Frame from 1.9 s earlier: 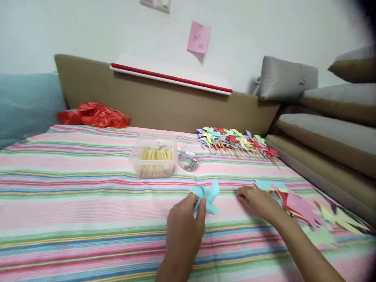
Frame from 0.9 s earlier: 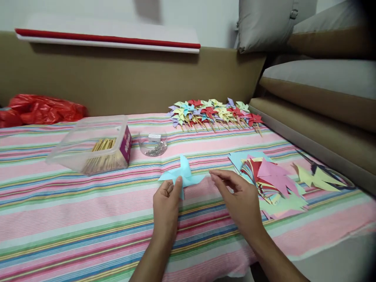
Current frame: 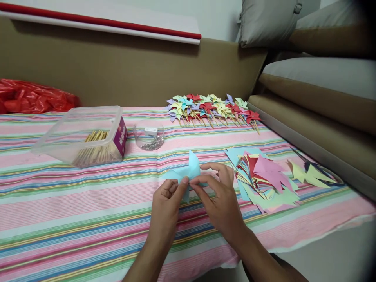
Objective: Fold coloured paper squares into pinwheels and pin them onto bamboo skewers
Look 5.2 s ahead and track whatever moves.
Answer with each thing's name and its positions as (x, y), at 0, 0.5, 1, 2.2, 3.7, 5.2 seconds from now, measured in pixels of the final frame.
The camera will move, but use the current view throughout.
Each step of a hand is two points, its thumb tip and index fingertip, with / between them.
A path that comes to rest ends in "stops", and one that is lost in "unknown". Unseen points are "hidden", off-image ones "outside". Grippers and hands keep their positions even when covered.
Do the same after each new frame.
light blue paper pinwheel: (187, 174) (189, 174) (190, 175) (194, 177) (191, 179) (175, 172)
left hand: (191, 178)/(183, 192) (190, 178)/(181, 193) (192, 181)/(188, 190) (195, 185)/(185, 198) (188, 184)/(190, 182) (151, 185)/(147, 178)
right hand: (197, 182)/(192, 184) (197, 182)/(193, 184) (197, 182)/(194, 185) (199, 181)/(206, 168) (195, 180)/(192, 179) (177, 172)/(175, 171)

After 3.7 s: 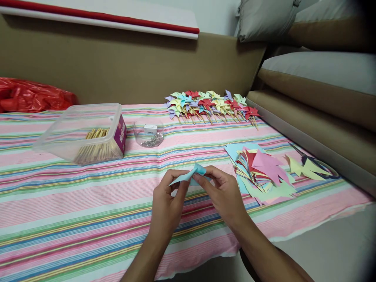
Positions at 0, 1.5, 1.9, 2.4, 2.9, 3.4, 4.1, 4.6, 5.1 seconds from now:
light blue paper pinwheel: (191, 173) (176, 167) (181, 149) (181, 145) (170, 144) (173, 141) (119, 196) (121, 199) (126, 199)
bamboo skewer: hidden hidden hidden hidden (90, 107) (144, 148) (127, 177) (130, 177) (132, 177)
left hand: (189, 178)/(190, 176) (153, 179)/(149, 172) (79, 112)/(75, 114) (96, 142)/(91, 140) (86, 103)/(92, 111) (146, 155)/(150, 147) (125, 171)/(128, 182) (128, 178)/(128, 185) (130, 180)/(131, 186)
right hand: (195, 174)/(192, 173) (178, 167)/(176, 166) (182, 146)/(179, 143) (182, 141)/(179, 142) (172, 141)/(166, 142) (171, 140)/(167, 143) (137, 186)/(107, 189) (145, 188)/(115, 193) (146, 186)/(118, 188)

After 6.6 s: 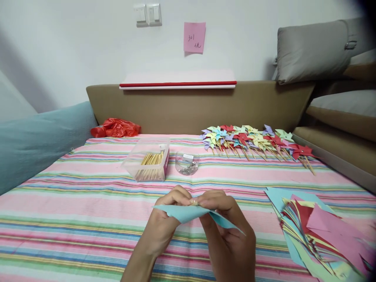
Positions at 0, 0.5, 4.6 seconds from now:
light blue paper pinwheel: (195, 213) (210, 184) (237, 132)
left hand: (192, 209)/(191, 209) (203, 200)/(209, 208) unknown
right hand: (203, 207)/(201, 208) (216, 186)/(222, 181) unknown

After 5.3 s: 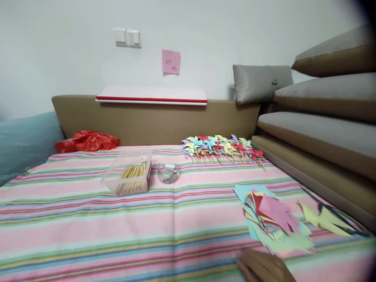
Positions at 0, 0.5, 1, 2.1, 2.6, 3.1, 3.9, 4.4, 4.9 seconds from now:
pink paper square: (277, 212) (270, 206) (276, 209) (200, 196) (193, 191) (190, 190) stops

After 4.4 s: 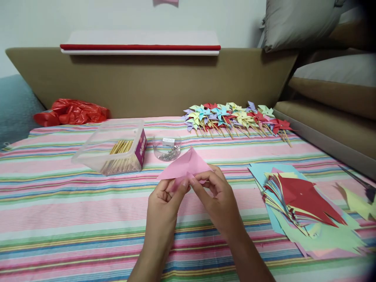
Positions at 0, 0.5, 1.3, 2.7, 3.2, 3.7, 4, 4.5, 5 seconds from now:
pink paper square: (187, 168) (186, 171) (196, 183) (194, 172) (197, 171) (198, 171) (195, 172) (194, 172) (181, 173)
left hand: (189, 180)/(185, 170) (187, 180)/(185, 177) (196, 189)/(185, 169) (193, 183)/(187, 179) (195, 183)/(189, 178) (190, 180)/(191, 177) (187, 180)/(186, 179) (194, 182)/(191, 180) (179, 176)/(178, 180)
right hand: (192, 179)/(192, 182) (194, 180)/(193, 183) (198, 186)/(196, 185) (196, 174)/(192, 173) (199, 173)/(197, 173) (201, 172)/(199, 174) (197, 173)/(194, 171) (196, 174)/(194, 175) (196, 176)/(196, 161)

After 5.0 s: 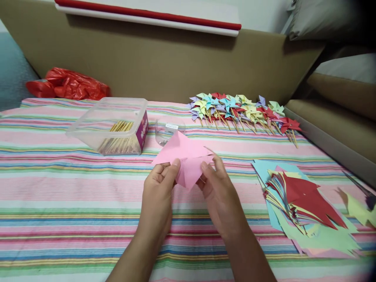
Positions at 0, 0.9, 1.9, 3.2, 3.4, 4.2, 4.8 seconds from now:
pink paper square: (184, 158) (181, 158) (190, 160) (200, 161) (197, 162) (178, 159) (183, 159)
left hand: (183, 160)/(180, 166) (182, 162)/(179, 171) (192, 163)/(193, 169) (201, 174)/(198, 165) (198, 169)/(198, 171) (174, 157)/(173, 171) (184, 161)/(182, 176)
right hand: (201, 162)/(202, 148) (192, 170)/(193, 172) (195, 168)/(197, 171) (201, 165)/(200, 166) (197, 164)/(194, 165) (190, 180)/(182, 178) (197, 170)/(194, 171)

